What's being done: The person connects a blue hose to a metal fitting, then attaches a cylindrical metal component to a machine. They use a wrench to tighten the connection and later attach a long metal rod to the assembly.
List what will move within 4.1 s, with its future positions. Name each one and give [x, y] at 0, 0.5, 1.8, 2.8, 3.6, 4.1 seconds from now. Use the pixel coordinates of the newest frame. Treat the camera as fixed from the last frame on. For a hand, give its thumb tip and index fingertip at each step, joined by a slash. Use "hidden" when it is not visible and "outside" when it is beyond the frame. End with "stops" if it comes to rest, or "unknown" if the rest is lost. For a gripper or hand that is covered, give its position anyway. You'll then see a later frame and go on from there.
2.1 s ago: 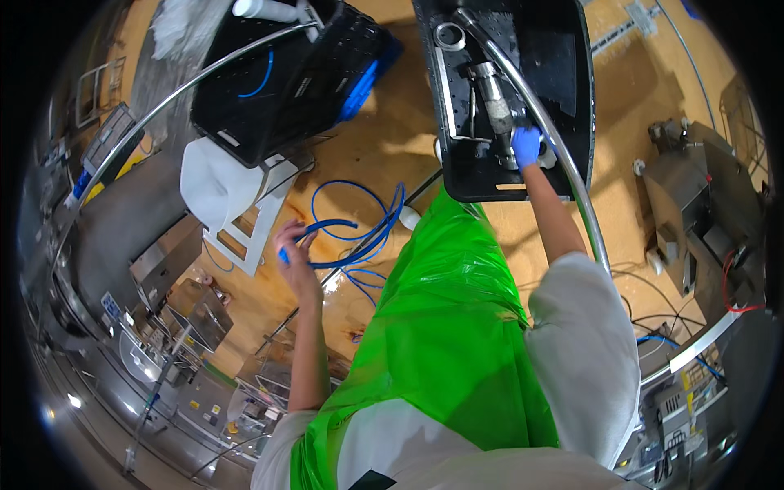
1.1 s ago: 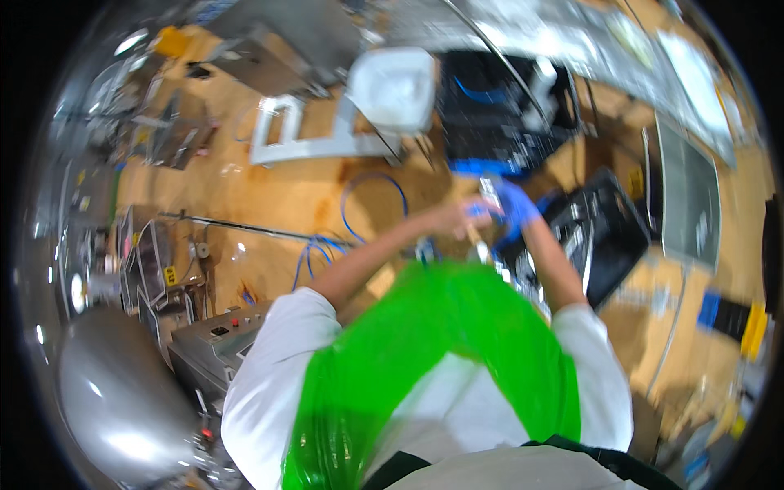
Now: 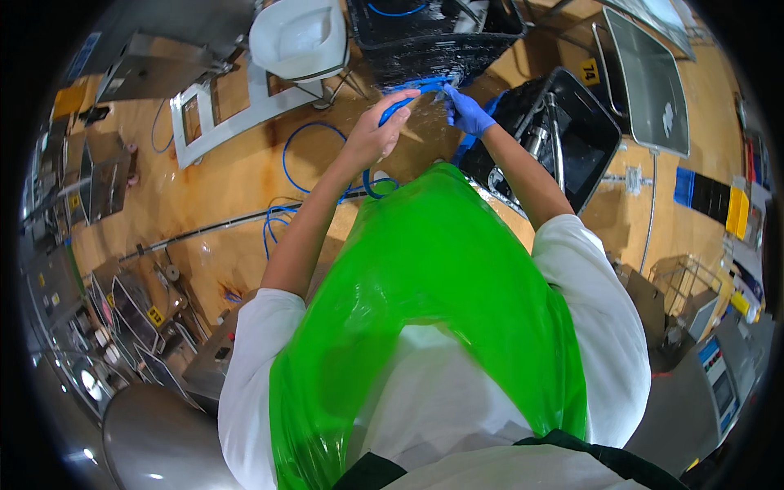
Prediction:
blue hose: [397, 107] [468, 134] [546, 182] [520, 184] [479, 176] [473, 174]
curved metal plate: [448, 100] [482, 107] [523, 160] [511, 173] hidden hidden
left hand: [408, 113]/[418, 99] [476, 146]/[488, 137] [552, 193]/[554, 182] [524, 191]/[531, 182] [514, 201]/[522, 208] [510, 207]/[512, 208]
right hand: [446, 86]/[441, 98] [502, 117]/[482, 119] [527, 155]/[522, 155] [509, 178]/[507, 177] [513, 194]/[513, 199] [498, 196]/[498, 195]

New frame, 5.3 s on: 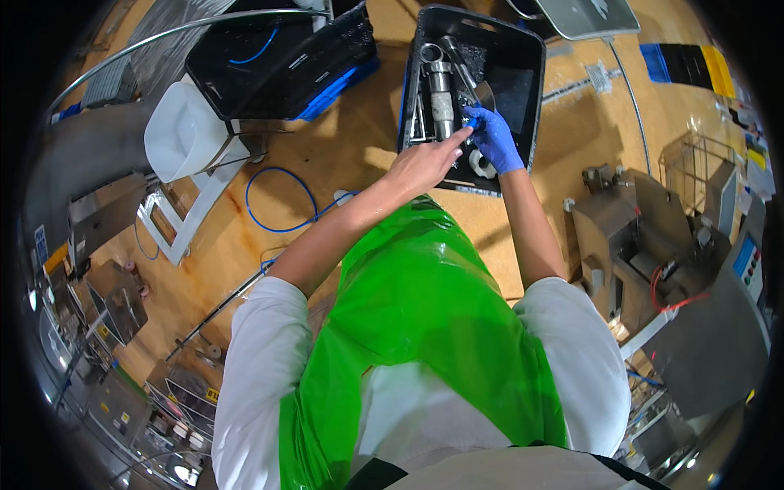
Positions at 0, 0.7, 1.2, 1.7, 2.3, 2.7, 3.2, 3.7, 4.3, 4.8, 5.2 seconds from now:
blue hose: [470, 125] [468, 296] [487, 281] [502, 281] [500, 248] [468, 181] [372, 126] [191, 156] [120, 311] [119, 272] [135, 280]
curved metal plate: [483, 97] [561, 332] [574, 342] [561, 332] [567, 303] [556, 197] [366, 141] [156, 262] [121, 321] [82, 277] [98, 308]
left hand: [457, 153]/[467, 129] [420, 271]/[424, 266] [425, 282]/[426, 272] [461, 293]/[459, 280] [441, 270]/[446, 257] [381, 248]/[380, 232] [328, 250]/[320, 237] [141, 286]/[128, 260] [109, 351]/[113, 341] [82, 309]/[88, 305] [96, 313]/[102, 313]
right hand: [470, 110]/[471, 109] [548, 340]/[547, 328] [559, 344]/[556, 338] [555, 340]/[553, 342] [560, 314]/[557, 311] [546, 207]/[542, 199] [385, 139]/[373, 140] [153, 246]/[158, 256] [127, 327]/[123, 319] [90, 286]/[82, 273] [102, 304]/[87, 295]

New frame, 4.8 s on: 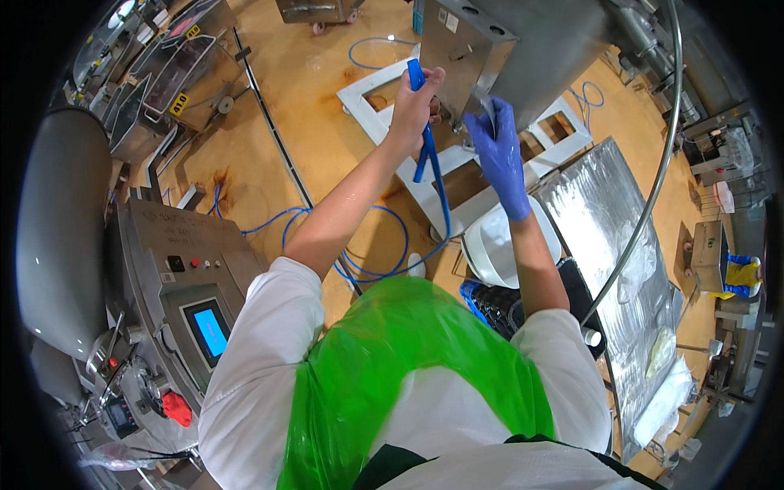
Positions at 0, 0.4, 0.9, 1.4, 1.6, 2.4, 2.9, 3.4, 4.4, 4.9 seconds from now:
blue hose: [428, 137] [402, 145] [374, 138] [407, 140] [508, 83] [484, 194] [489, 172] [241, 266] stops
curved metal plate: [483, 107] [413, 96] [376, 92] [323, 80] [293, 102] [262, 267] [265, 255] [225, 265] [169, 424] [178, 425]
left hand: [440, 72]/[434, 81] [409, 89]/[401, 97] [357, 93]/[356, 97] [301, 100]/[302, 98] [269, 120]/[271, 118] [254, 278]/[251, 277] [256, 265]/[253, 264] [209, 287]/[211, 275] [174, 426]/[180, 430] [181, 429]/[187, 433]
right hand: [465, 122]/[483, 103] [419, 117]/[444, 79] [386, 175]/[386, 178] [436, 171]/[426, 152] [501, 89]/[500, 95] [497, 33]/[503, 40] [489, 32]/[501, 45] [402, 34]/[398, 17] [162, 417]/[159, 412] [174, 420]/[170, 418]

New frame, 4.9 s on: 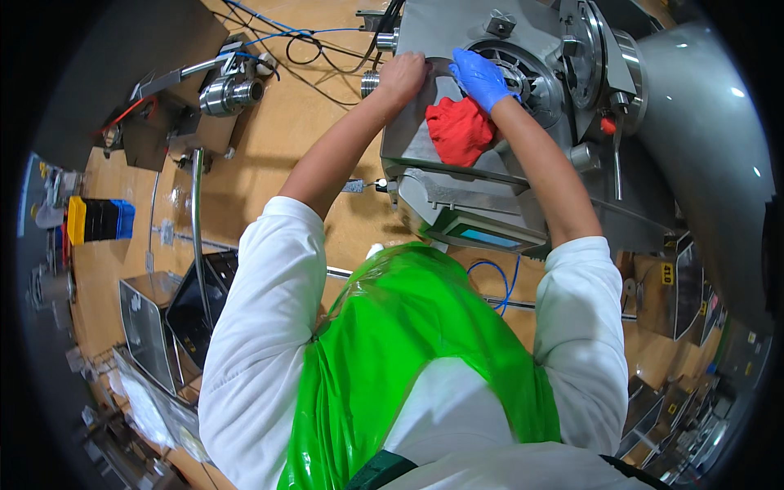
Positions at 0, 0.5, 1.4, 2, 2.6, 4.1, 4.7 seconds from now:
curved metal plate: [440, 66] [431, 65] [432, 54] [454, 37] [493, 47] hidden hidden
left hand: [431, 65]/[418, 65] [427, 65]/[411, 69] [419, 61]/[405, 66] [437, 43]/[423, 54] [479, 51]/[473, 54] [463, 54]/[447, 46] [446, 70]/[435, 62]
right hand: [450, 68]/[458, 62] [439, 69]/[449, 70] [473, 56]/[481, 55] [494, 56]/[502, 61] [504, 46]/[504, 39] [502, 67]/[499, 60] [486, 69]/[488, 66]

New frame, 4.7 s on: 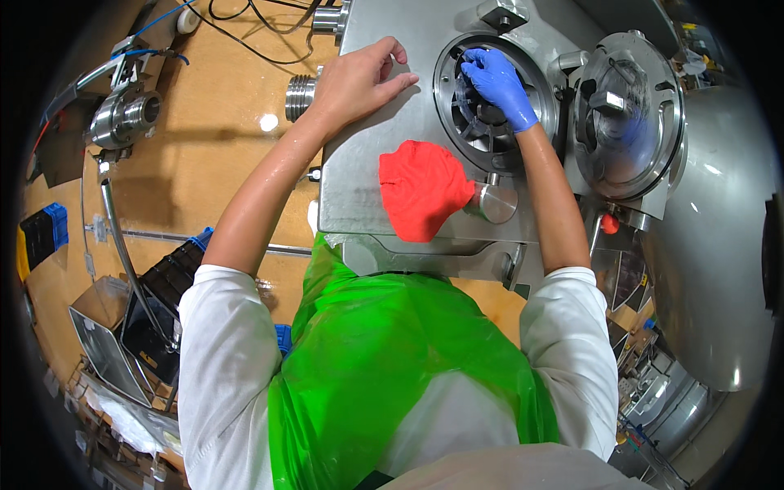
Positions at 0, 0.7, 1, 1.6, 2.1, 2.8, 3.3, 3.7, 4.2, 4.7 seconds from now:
left hand: [411, 78]/[395, 62] [408, 83]/[395, 70] [406, 88]/[394, 76] [404, 90]/[393, 81] [402, 84]/[390, 77] [402, 73]/[390, 68] [403, 67]/[387, 61] [402, 67]/[387, 60] [408, 59]/[392, 52] [232, 245]/[228, 245]
right hand: [463, 65]/[465, 57] [474, 73]/[479, 59] [471, 75]/[475, 62] [471, 75]/[471, 58] [485, 74]/[489, 62] [478, 78]/[484, 77] [503, 117]/[513, 108] [472, 102]/[480, 96] [488, 88]/[492, 87] [449, 123]/[434, 93]

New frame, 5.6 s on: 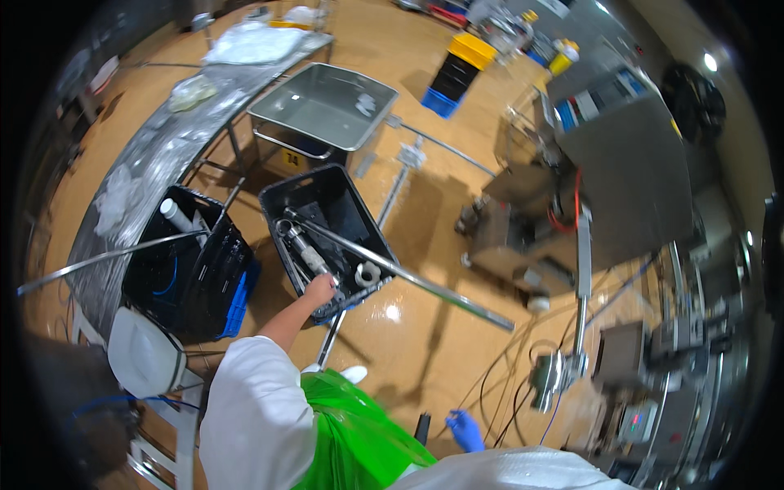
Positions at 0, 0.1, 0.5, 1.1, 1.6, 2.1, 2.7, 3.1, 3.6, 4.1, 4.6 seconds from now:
steel connector pipe with white wrapping: [312, 260] [312, 260] [312, 260] [303, 263] [346, 255] [491, 332] [483, 443] [491, 452] [509, 454] [523, 451] [525, 451]
left hand: [331, 289]/[328, 282] [332, 285]/[330, 277] [317, 287]/[330, 273] [305, 280]/[320, 276] [331, 259]/[351, 251] [513, 315]/[504, 331] [498, 449]/[476, 456] [491, 473]/[477, 468] [505, 477]/[484, 475] [510, 469]/[499, 459] [512, 458]/[506, 454]
right hand: [445, 419]/[450, 413] [438, 418]/[443, 413] [455, 416]/[456, 412] [422, 423]/[419, 424] [412, 399]/[416, 397] [540, 343]/[541, 342] [504, 459]/[499, 450] [491, 486]/[493, 477] outside [502, 484]/[505, 481] [510, 478]/[505, 476]

